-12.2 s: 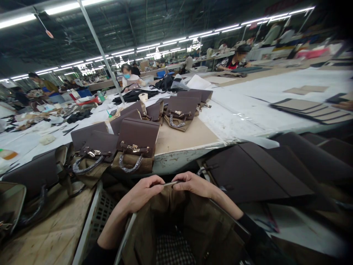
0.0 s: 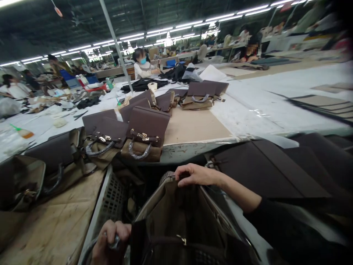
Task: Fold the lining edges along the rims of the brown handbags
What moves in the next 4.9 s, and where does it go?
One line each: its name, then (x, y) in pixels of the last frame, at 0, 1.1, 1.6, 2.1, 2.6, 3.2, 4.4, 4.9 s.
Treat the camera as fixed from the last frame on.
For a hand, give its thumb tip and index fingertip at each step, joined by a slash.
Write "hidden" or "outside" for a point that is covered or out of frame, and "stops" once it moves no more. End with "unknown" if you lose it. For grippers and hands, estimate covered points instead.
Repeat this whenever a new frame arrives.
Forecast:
brown handbag with olive lining: (179, 227) (175, 241) (173, 229) (168, 230) (168, 232) (166, 233) (178, 224) (179, 223)
left hand: (107, 235)/(113, 240) (143, 218)/(134, 233) (141, 227)/(129, 242) (138, 226)/(129, 243) (137, 221)/(130, 231) (163, 188)/(152, 199) (163, 194)/(159, 199) (164, 192)/(163, 192)
right hand: (179, 186)/(178, 183) (176, 182)/(180, 183) (177, 192)/(166, 185) (165, 189)/(167, 188) (163, 187)/(166, 187) (162, 188)/(166, 188) (171, 186)/(175, 187) (171, 186)/(173, 181)

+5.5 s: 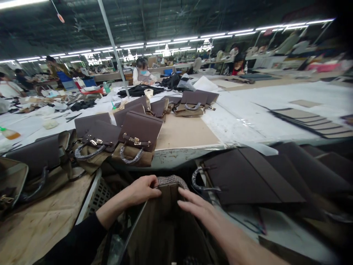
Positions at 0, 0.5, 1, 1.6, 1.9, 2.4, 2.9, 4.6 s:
brown handbag with olive lining: (168, 230) (185, 243) (177, 227) (181, 228) (181, 228) (182, 228) (179, 228) (180, 230)
left hand: (161, 193)/(158, 190) (149, 204)/(155, 199) (160, 197)/(160, 189) (164, 189)/(159, 191) (164, 188)/(158, 190) (162, 189)/(156, 191) stops
right hand: (199, 253)/(183, 202) (232, 251)/(207, 214) (210, 215)/(201, 206) (211, 214)/(202, 203) (212, 215)/(202, 204) (215, 214)/(203, 205) (211, 212)/(203, 207) unknown

